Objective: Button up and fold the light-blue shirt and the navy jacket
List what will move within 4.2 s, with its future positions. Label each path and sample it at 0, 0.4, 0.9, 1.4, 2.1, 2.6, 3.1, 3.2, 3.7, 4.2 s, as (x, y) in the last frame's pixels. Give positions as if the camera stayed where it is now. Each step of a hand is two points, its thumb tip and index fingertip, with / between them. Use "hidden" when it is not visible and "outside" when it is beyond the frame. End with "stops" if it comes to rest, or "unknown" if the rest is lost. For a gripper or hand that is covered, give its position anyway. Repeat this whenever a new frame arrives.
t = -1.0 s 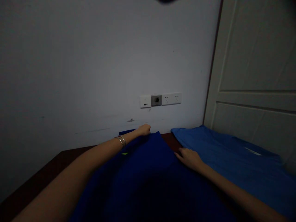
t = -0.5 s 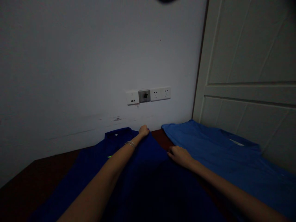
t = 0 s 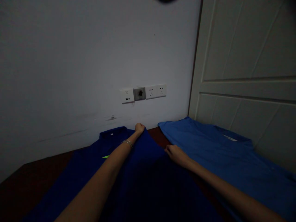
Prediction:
navy jacket with green logo: (129, 182) (131, 182) (132, 187) (130, 200) (119, 213) (120, 212) (120, 208) stops
left hand: (144, 127)/(143, 127) (144, 127)/(143, 127) (157, 143)/(153, 138) (137, 211)/(141, 185) outside outside outside outside outside (104, 190)/(111, 192)
right hand: (166, 150)/(166, 153) (167, 151)/(168, 153) (161, 152)/(165, 153) (166, 154)/(166, 154) (163, 162)/(159, 164) (170, 163)/(163, 164) (163, 145)/(165, 148) (162, 147)/(167, 150) (165, 152)/(168, 151) (137, 156)/(140, 145)

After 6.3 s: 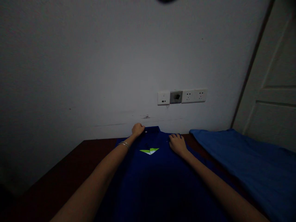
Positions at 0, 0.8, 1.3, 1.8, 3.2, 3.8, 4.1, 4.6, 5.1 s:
navy jacket with green logo: (155, 179) (154, 181) (155, 185) (162, 206) (158, 198) (157, 195) (158, 195) (156, 190) (157, 189)
left hand: (143, 127)/(142, 129) (120, 139)/(118, 137) (124, 130)/(123, 130) (131, 132)/(130, 129) (193, 145)/(186, 145) (186, 143)/(185, 143) (189, 146)/(187, 142) (188, 146)/(182, 139) (185, 143)/(184, 138)
right hand: (171, 141)/(169, 137) (139, 154)/(134, 151) (151, 154)/(146, 149) (223, 167)/(214, 164) (209, 162)/(208, 164) (219, 162)/(215, 165) (205, 154)/(207, 158) (209, 160)/(207, 162) (202, 163)/(194, 156)

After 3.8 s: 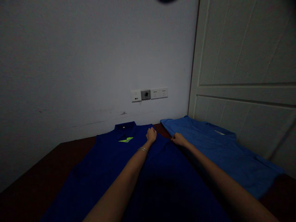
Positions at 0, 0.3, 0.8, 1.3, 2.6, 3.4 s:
navy jacket with green logo: (133, 173) (134, 173) (133, 170) (133, 168) hidden outside
right hand: (173, 139)/(172, 141) (165, 135)/(167, 138) (167, 138)/(167, 140) (162, 141)/(158, 137) (153, 143)/(159, 137) (186, 166)/(180, 159)

